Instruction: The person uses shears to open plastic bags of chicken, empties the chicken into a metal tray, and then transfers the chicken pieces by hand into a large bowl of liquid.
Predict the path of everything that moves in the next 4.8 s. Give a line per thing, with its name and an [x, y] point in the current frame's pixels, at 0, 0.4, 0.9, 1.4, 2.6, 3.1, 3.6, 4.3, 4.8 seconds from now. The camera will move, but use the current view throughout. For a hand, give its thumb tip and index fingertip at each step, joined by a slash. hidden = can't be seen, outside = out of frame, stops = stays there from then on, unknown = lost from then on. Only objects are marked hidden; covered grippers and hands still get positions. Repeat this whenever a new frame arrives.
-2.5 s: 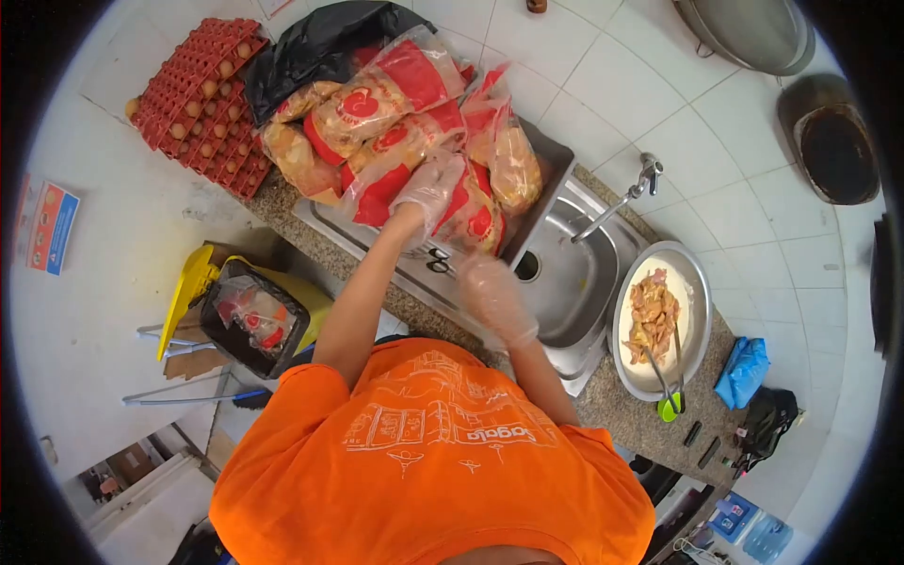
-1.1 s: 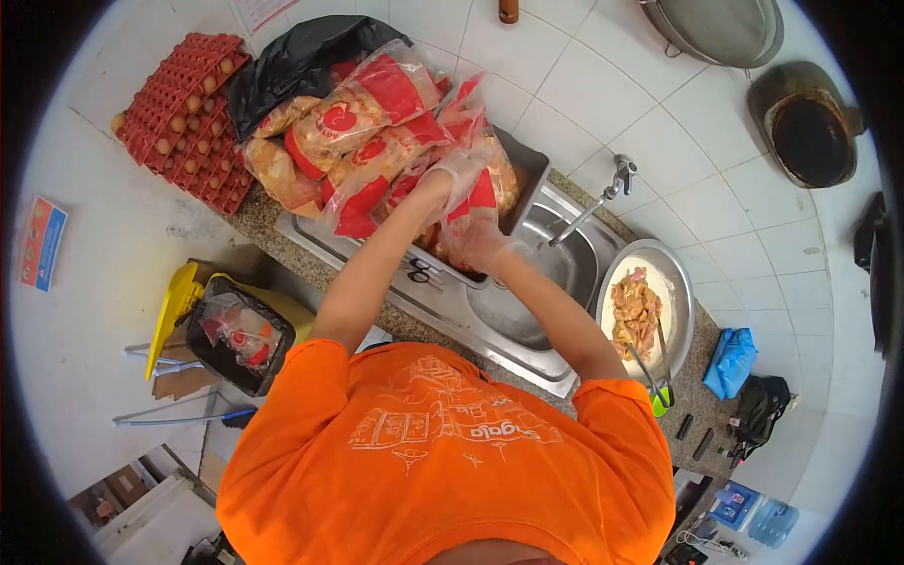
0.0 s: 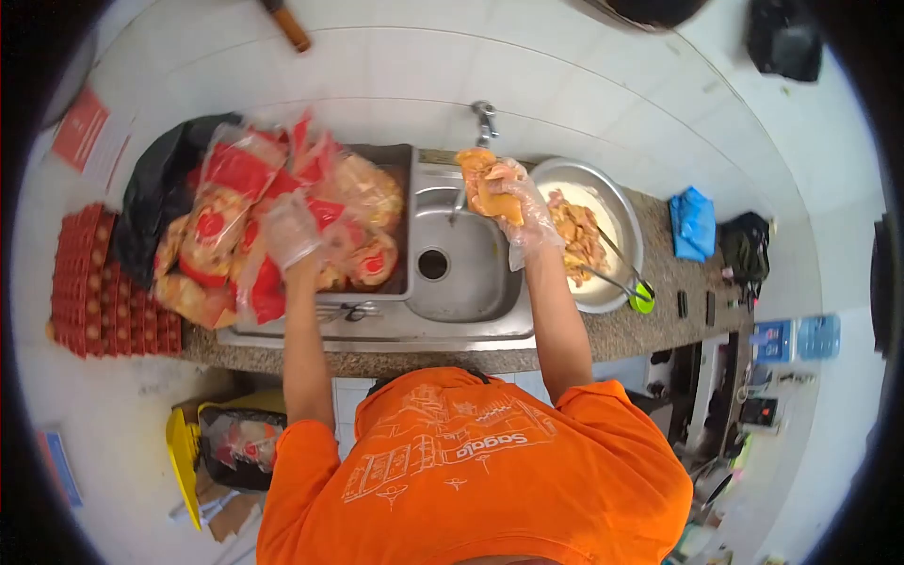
handful of raw chicken: [489, 186] [617, 235] [605, 248] [610, 247] [595, 246] [614, 243] [610, 244] [605, 248] [601, 251]
left hand: [308, 197]/[296, 196] [488, 168]/[466, 170] [600, 220]/[591, 218] [617, 244]/[606, 244] [568, 222]/[550, 201] [619, 240]/[615, 237] [626, 243]/[616, 240] [605, 212]/[616, 214] [623, 250]/[616, 239]
right hand: [493, 179]/[498, 164] [620, 230]/[620, 212] [621, 261]/[619, 240] [618, 240]/[622, 231] [626, 237]/[624, 227] [624, 239]/[623, 225] [620, 233]/[621, 230] [614, 235]/[621, 243] [617, 246]/[620, 242]

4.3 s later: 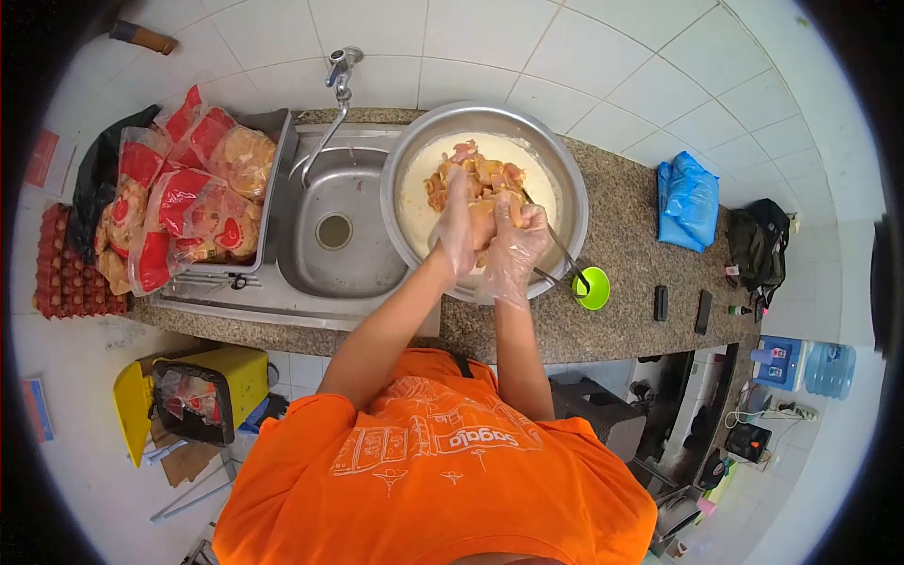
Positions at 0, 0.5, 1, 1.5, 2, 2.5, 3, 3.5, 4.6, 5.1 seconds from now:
handful of raw chicken: hidden hidden hidden hidden hidden [234, 202] [234, 149] [477, 170] [499, 206] [484, 204]
left hand: [462, 161]/[497, 165] [499, 218]/[505, 202] [419, 177]/[398, 172] [167, 205]/[156, 222] [192, 187]/[195, 190] [192, 179]/[195, 177] [187, 168]/[183, 161] [478, 169]/[481, 142] [499, 184]/[496, 176] [500, 195]/[486, 185]
right hand: [502, 197]/[514, 209] [509, 212]/[517, 207] [532, 205]/[542, 199] [258, 196]/[257, 190] [221, 206]/[213, 206] [233, 209]/[227, 204] [223, 118]/[235, 121] [515, 150]/[502, 152] [520, 201]/[514, 190] [472, 218]/[481, 202]

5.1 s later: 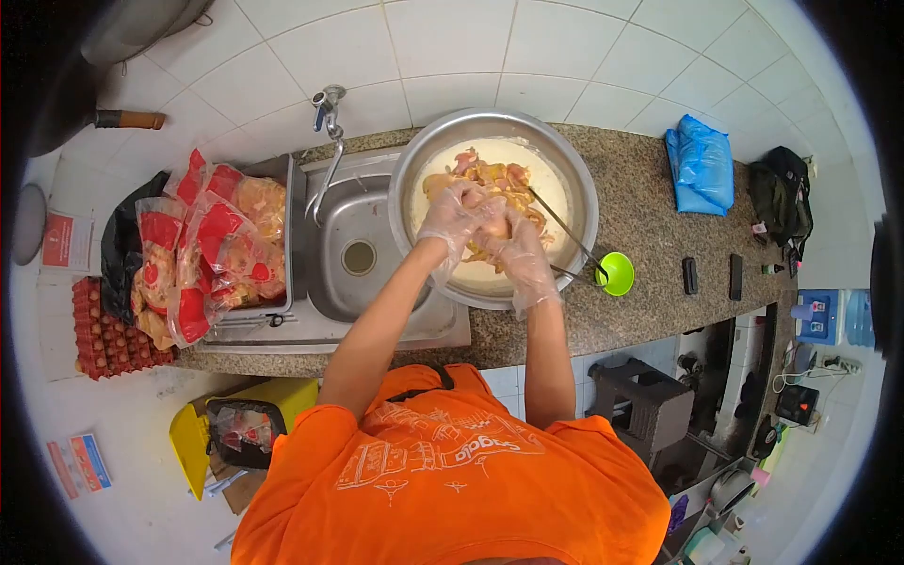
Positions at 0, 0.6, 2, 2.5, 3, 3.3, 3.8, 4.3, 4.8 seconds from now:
red and clear plastic chicken bag: [237, 249] [237, 249] [259, 251] [256, 244] [240, 249] [235, 253] [236, 241] stops
handful of raw chicken: hidden hidden hidden hidden [197, 257] [178, 255] [384, 204] [512, 220] [497, 219]
left hand: [500, 203]/[486, 196] [477, 198]/[462, 196] [231, 241]/[233, 227] [222, 242]/[219, 234] [199, 248]/[207, 243] [199, 265]/[202, 270] [383, 198]/[391, 202] [493, 187]/[502, 196] [476, 166]/[490, 171]
right hand: [476, 231]/[483, 213] [501, 212]/[506, 207] [281, 263]/[278, 263] [213, 275]/[216, 276] [212, 254]/[210, 243] [186, 253]/[185, 243] [371, 204]/[381, 165] [524, 203]/[521, 184] [528, 215]/[515, 208]

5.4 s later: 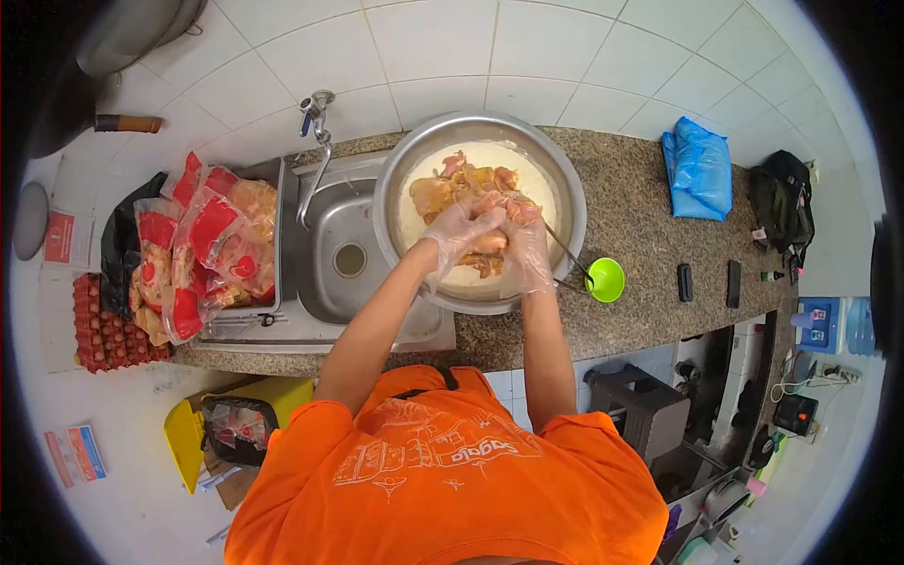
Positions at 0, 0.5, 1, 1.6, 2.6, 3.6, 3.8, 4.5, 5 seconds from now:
red and clear plastic chicken bag: [227, 242] [227, 242] [227, 242] [227, 242] [227, 242] [234, 243] [240, 247] [233, 232] [256, 238]
handful of raw chicken: [497, 219] [489, 213] [486, 216] [457, 213] [423, 213] hidden hidden hidden hidden
left hand: [505, 211]/[503, 203] [473, 217]/[476, 206] [475, 215]/[477, 214] [442, 209]/[440, 190] [309, 245]/[300, 233] [207, 243]/[210, 234] [210, 243]/[211, 233] [195, 231]/[198, 233] [213, 237]/[216, 232]
right hand: [491, 205]/[496, 188] [502, 200]/[499, 195] [498, 203]/[499, 189] [493, 200]/[510, 202] [450, 234]/[451, 227] [231, 263]/[234, 260] [251, 261]/[252, 258] [236, 255]/[237, 253] [240, 265]/[230, 260]

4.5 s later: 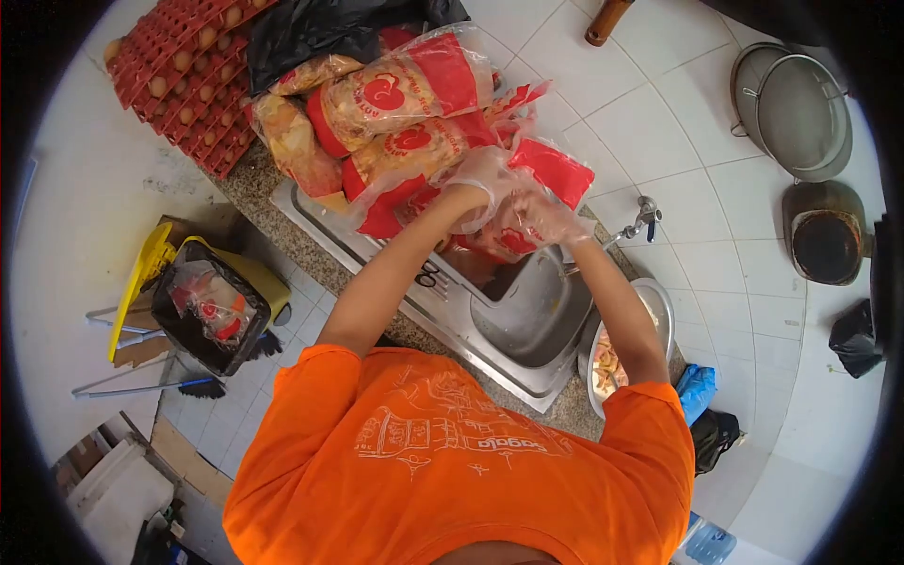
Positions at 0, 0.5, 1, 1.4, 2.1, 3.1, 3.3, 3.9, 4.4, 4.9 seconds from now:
red and clear plastic chicken bag: [525, 205] [528, 229] [521, 210] [526, 167] [218, 187] [217, 305] stops
handful of raw chicken: hidden hidden [533, 217] [559, 194] [544, 155] [612, 267] [637, 321] [635, 349] stops
left hand: [526, 171]/[505, 163] [537, 206]/[524, 191] [533, 171]/[518, 163] [511, 145]/[492, 141] [120, 280]/[154, 266] [640, 286]/[632, 273] [656, 330]/[650, 322] [655, 365]/[645, 353] [665, 372]/[654, 371] [663, 362]/[654, 355]
right hand: [510, 227]/[501, 219] [480, 223]/[470, 203] [541, 227]/[530, 220] [556, 211]/[562, 193] [527, 168]/[532, 145] [643, 292]/[650, 283] [673, 349]/[675, 344] [667, 368]/[672, 371] [663, 379]/[671, 363] [655, 374]/[667, 366]

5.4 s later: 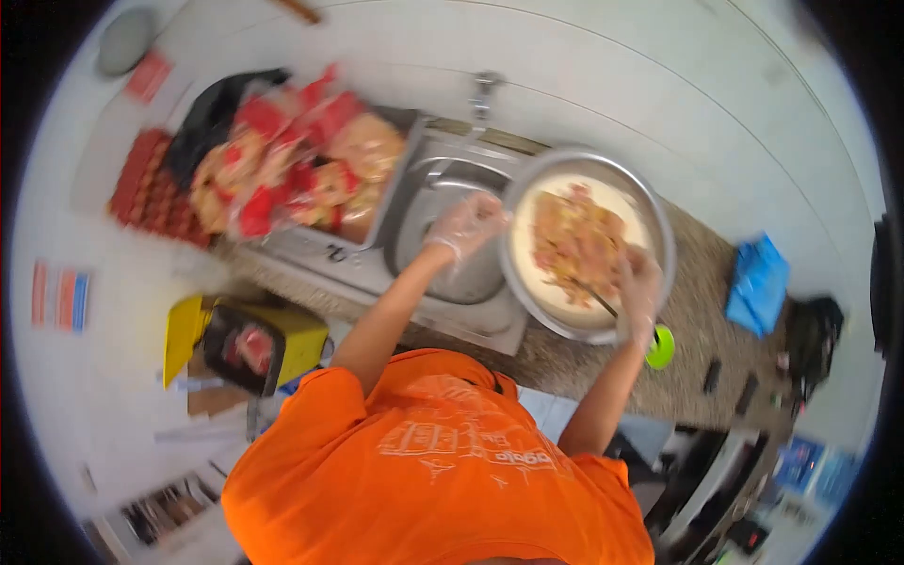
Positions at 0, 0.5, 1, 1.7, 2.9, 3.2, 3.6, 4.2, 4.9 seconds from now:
red and clear plastic chicken bag: [314, 189] [314, 189] [314, 189] [311, 194] [351, 193] [338, 192] [339, 190] [328, 191] [328, 191]
handful of raw chicken: hidden hidden hidden hidden hidden hidden [322, 193] [330, 169] [489, 173]
left hand: [506, 217]/[495, 205] [288, 222]/[282, 227] [237, 212]/[221, 215] [270, 148]/[274, 168] [324, 128]/[328, 146] [319, 129]/[323, 140] [306, 123]/[309, 139] [251, 136]/[249, 144] [479, 159]/[478, 156]
right hand: [619, 252]/[622, 248] [345, 192]/[351, 182] [267, 179]/[266, 167] [296, 193]/[289, 182] [331, 219]/[336, 216] [320, 210]/[314, 212] [318, 198]/[325, 198] [319, 151]/[321, 148] [490, 160]/[497, 144]

